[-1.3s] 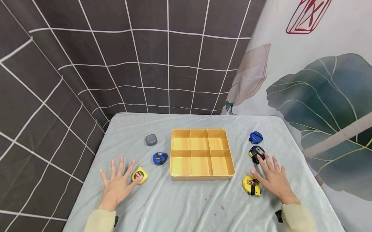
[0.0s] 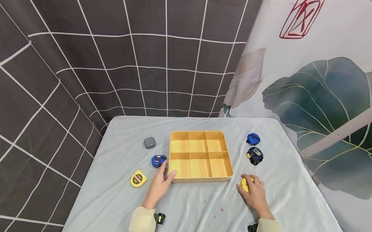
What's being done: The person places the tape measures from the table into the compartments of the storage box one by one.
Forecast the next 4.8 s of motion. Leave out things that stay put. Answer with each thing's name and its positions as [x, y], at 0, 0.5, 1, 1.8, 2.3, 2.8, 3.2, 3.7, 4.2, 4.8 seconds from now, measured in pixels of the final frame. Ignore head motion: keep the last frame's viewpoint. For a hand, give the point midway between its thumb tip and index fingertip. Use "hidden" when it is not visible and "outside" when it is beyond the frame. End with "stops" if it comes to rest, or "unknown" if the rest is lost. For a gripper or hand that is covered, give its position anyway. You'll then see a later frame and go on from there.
yellow tape measure with black strap: [246, 184] [245, 184] [244, 180] [242, 169] [237, 164] [227, 163] [221, 162] [218, 164] [216, 165] [215, 167]
right hand: [244, 181] [243, 182] [241, 177] [241, 166] [235, 162] [224, 160] [218, 160] [216, 162] [215, 164] [214, 168]

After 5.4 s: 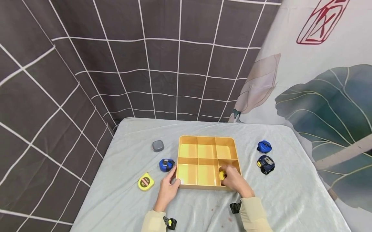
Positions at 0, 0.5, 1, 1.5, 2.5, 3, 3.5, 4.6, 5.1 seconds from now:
right hand: [224, 178] [224, 178] [224, 178] [224, 173] [250, 164] [263, 162] [262, 162] [260, 162] [259, 166]

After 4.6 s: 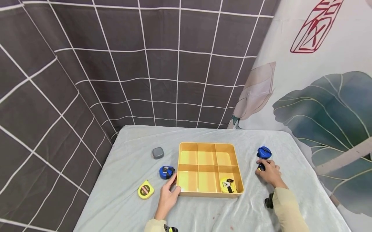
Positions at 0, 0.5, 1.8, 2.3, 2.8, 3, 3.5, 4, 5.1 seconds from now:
black and navy tape measure: [263, 167] [261, 172] [248, 171] [239, 171] [220, 173] [215, 174] [207, 178] [204, 179] [203, 180]
right hand: [261, 168] [259, 171] [246, 171] [235, 171] [217, 174] [212, 176] [204, 179] [201, 180] [202, 182]

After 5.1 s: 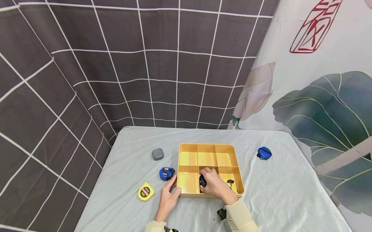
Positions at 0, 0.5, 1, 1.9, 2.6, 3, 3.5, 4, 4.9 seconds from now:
right hand: [203, 183] [203, 183] [202, 184] [202, 184] [203, 185] [209, 180] [236, 163] [252, 157] [261, 151]

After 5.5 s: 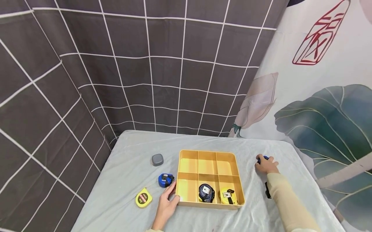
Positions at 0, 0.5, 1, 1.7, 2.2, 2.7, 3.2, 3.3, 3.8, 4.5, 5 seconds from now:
blue tape measure: [263, 159] [263, 159] [262, 162] [256, 161] [251, 163] [246, 166] [239, 168] [237, 168] [225, 172] [210, 176] [197, 182]
right hand: [261, 162] [261, 162] [263, 163] [256, 160] [251, 162] [245, 165] [238, 167] [236, 168] [223, 171] [207, 175] [195, 181]

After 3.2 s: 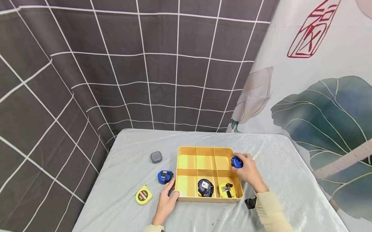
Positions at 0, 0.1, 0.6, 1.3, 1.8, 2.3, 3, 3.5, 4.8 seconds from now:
blue tape measure: [237, 162] [235, 163] [223, 167] [208, 171] [196, 177] [187, 183] [182, 184] [181, 186] [180, 187]
right hand: [236, 162] [233, 163] [221, 166] [205, 171] [193, 177] [184, 184] [181, 186] [180, 188] [182, 190]

